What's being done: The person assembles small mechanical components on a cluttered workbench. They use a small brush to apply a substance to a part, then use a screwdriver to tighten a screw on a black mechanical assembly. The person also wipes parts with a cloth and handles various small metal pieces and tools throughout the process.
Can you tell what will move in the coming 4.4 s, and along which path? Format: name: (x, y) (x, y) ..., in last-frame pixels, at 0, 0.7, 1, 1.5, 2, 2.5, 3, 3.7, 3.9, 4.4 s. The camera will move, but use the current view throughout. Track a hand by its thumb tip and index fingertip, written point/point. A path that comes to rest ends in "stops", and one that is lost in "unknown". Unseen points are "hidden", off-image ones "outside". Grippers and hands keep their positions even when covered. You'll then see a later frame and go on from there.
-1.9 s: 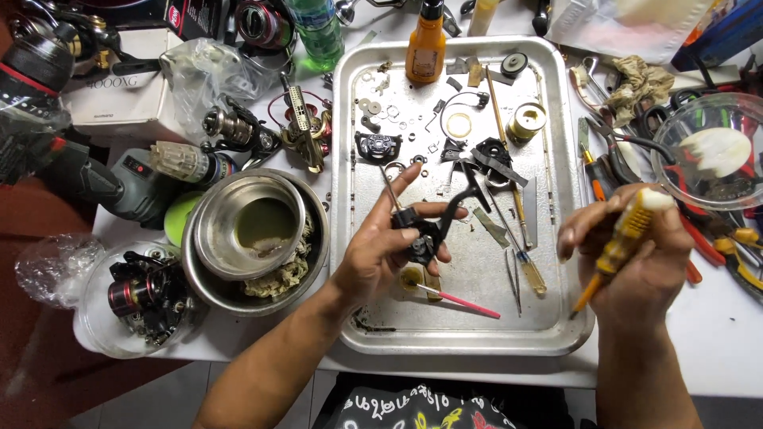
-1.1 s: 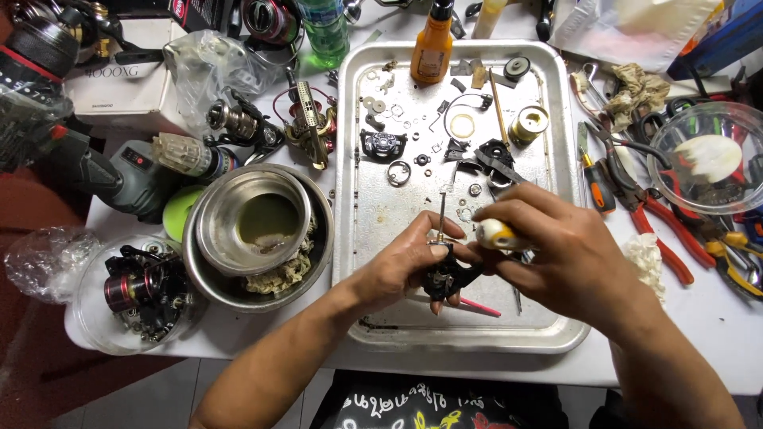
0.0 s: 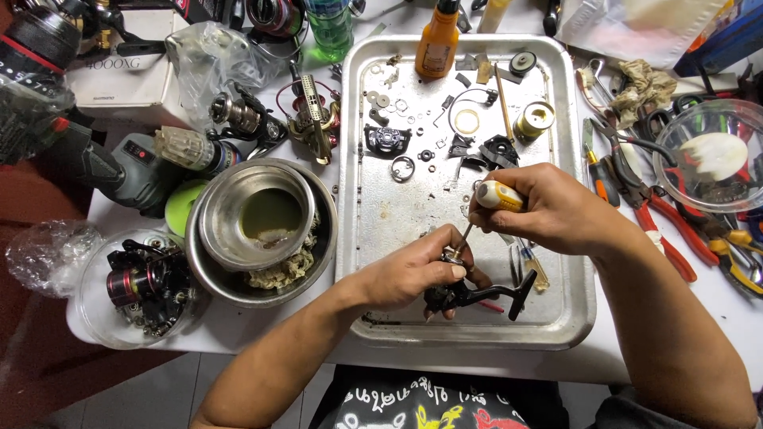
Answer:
black fishing reel body: (453, 290) (452, 288) (446, 275) (453, 253) (431, 229) (411, 209) (406, 208) stops
yellow-handled screwdriver: (495, 198) (496, 193) (527, 167) (585, 217) (642, 214) (642, 229) (616, 247) stops
left hand: (464, 267)/(471, 259) (464, 264)/(471, 256) (459, 254)/(465, 245) (465, 266)/(456, 241) (409, 217)/(436, 192) (388, 198)/(414, 173) (376, 194)/(413, 173) (369, 195)/(400, 167) (370, 196)/(401, 167) (376, 198)/(406, 169)
right hand: (484, 223)/(479, 226) (481, 216)/(475, 217) (505, 190)/(494, 173) (549, 227)/(555, 210) (618, 217)/(637, 204) (615, 222)/(648, 207) (647, 259)/(671, 264) (453, 248)/(453, 228) (444, 239)/(447, 228) (440, 240)/(446, 232)

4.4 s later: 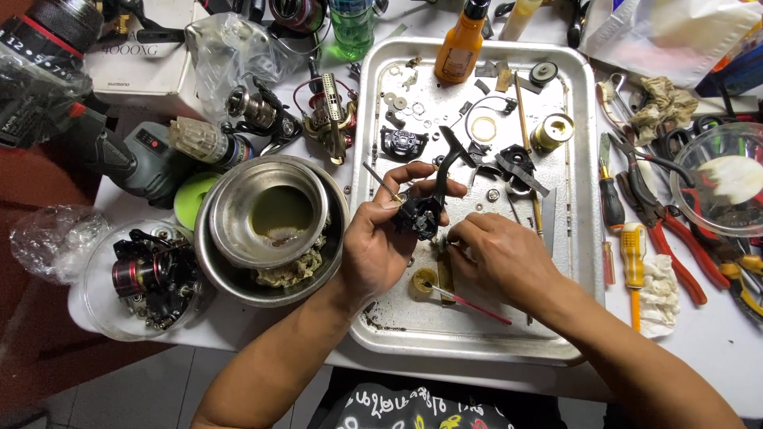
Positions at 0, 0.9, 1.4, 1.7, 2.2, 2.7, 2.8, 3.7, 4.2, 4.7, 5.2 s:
black fishing reel body: (423, 213) (435, 219) (435, 220) (434, 219) (436, 221) (432, 222) (432, 222) (438, 223) (434, 227) (439, 225) (438, 231)
round silver drive gear: (446, 243) (445, 224) (441, 225) (440, 225) (443, 226) (445, 222) (443, 223) (448, 226) (446, 229) (449, 227) (446, 234)
left hand: (395, 205)/(427, 178) (414, 222)/(442, 178) (414, 217)/(444, 173) (415, 216)/(444, 172) (420, 222)/(447, 170) (411, 205)/(446, 170) (410, 207)/(445, 168) (422, 220)/(447, 165) (422, 224)/(446, 162) (428, 228)/(446, 162) (424, 203)/(463, 185)
right hand: (452, 248)/(458, 241) (453, 232)/(460, 228) (448, 233)/(455, 225) (448, 231)/(456, 220) (448, 234)/(456, 228) (455, 232)/(458, 222) (452, 231)/(458, 223) (455, 237)/(462, 231) stops

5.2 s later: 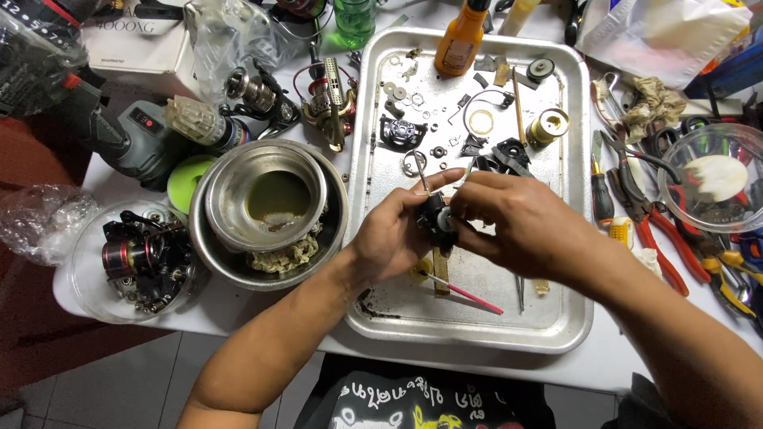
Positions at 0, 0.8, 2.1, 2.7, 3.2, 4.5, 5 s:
black fishing reel body: (436, 218) (435, 218) (467, 235) (465, 240) (465, 252) (452, 239) (415, 193)
round silver drive gear: (446, 219) (441, 219) (467, 239) (466, 240) (465, 252) (450, 242) (416, 194)
crumpled white tissue: (646, 261) (646, 261) (646, 261) (649, 280) (677, 284) (686, 254) (663, 277)
left hand: (424, 190)/(462, 173) (424, 193)/(453, 169) (468, 240)/(480, 199) (444, 198)/(491, 220) (460, 234)/(488, 230) (412, 219)/(467, 200) (381, 176)/(412, 149)
right hand: (455, 227)/(461, 222) (448, 223)/(450, 213) (529, 207)/(519, 191) (648, 270)/(672, 261) (697, 282)/(705, 273) (715, 254)/(717, 248) (685, 240)/(700, 227)

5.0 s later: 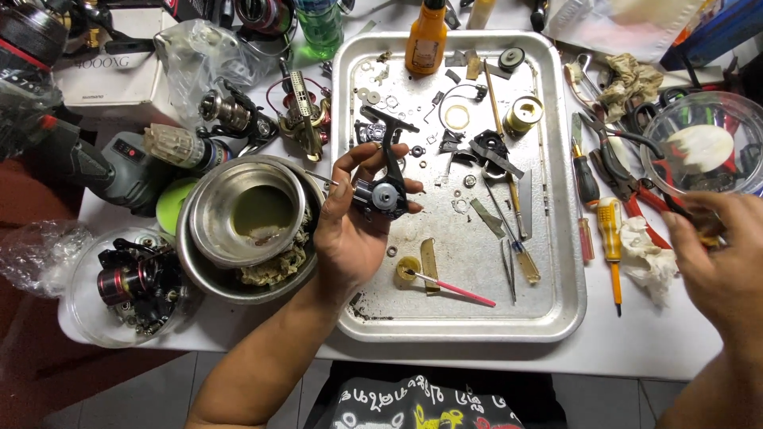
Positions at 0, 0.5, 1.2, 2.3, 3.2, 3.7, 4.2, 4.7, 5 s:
black fishing reel body: (383, 194) (365, 181) (373, 186) (396, 199) (435, 234) (434, 236) (435, 222) (425, 204) (422, 201)
round silver drive gear: (384, 195) (365, 181) (374, 187) (396, 200) (440, 241) (440, 242) (436, 225) (427, 200) (423, 198)
dark grey sandpaper strip: (496, 158) (496, 158) (496, 158) (461, 208) stops
left hand: (346, 181)/(376, 151) (327, 180)/(346, 137) (332, 171)/(362, 143) (395, 211)/(390, 153) (436, 253)/(444, 195) (432, 254)/(443, 198) (426, 239)/(438, 178) (396, 224)/(412, 154) (393, 222)/(400, 150)
right hand: (671, 214)/(684, 200) (553, 139)/(557, 136) (514, 178)/(526, 162) (485, 212)/(487, 202) (450, 245)/(483, 231) (449, 245)/(488, 234) (470, 225)/(492, 228) (482, 205)/(497, 210) (483, 202)/(497, 209)

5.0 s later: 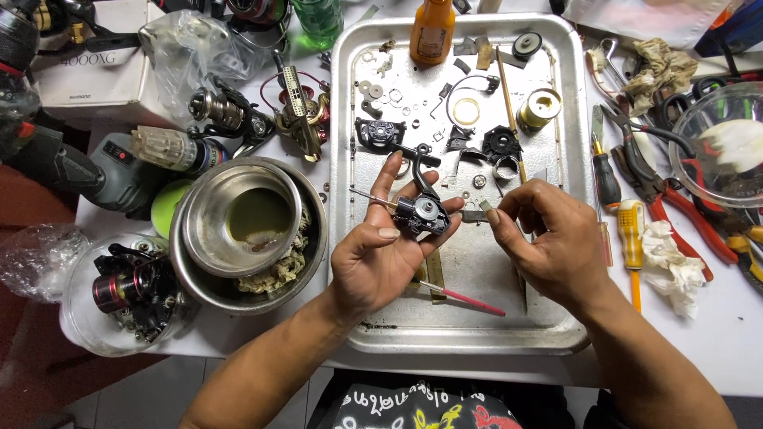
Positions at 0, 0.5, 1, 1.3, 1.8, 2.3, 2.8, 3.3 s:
black fishing reel body: (424, 212) (435, 226) (369, 200) (324, 206) (359, 204) (431, 230) stops
round silver drive gear: (426, 209) (439, 226) (371, 198) (326, 206) (360, 205) (442, 233) stops
left hand: (392, 237)/(401, 155) (418, 265)/(417, 159) (373, 225)/(315, 140) (327, 230)/(244, 164) (354, 220)/(315, 145) (428, 279)/(404, 162) (441, 260)/(409, 162) (437, 245)/(405, 163)
right hand: (491, 212)/(506, 219) (489, 215)/(500, 221) (512, 199)/(521, 202) (512, 195)/(521, 198) (504, 198)/(515, 197) (457, 247)/(459, 223) stops

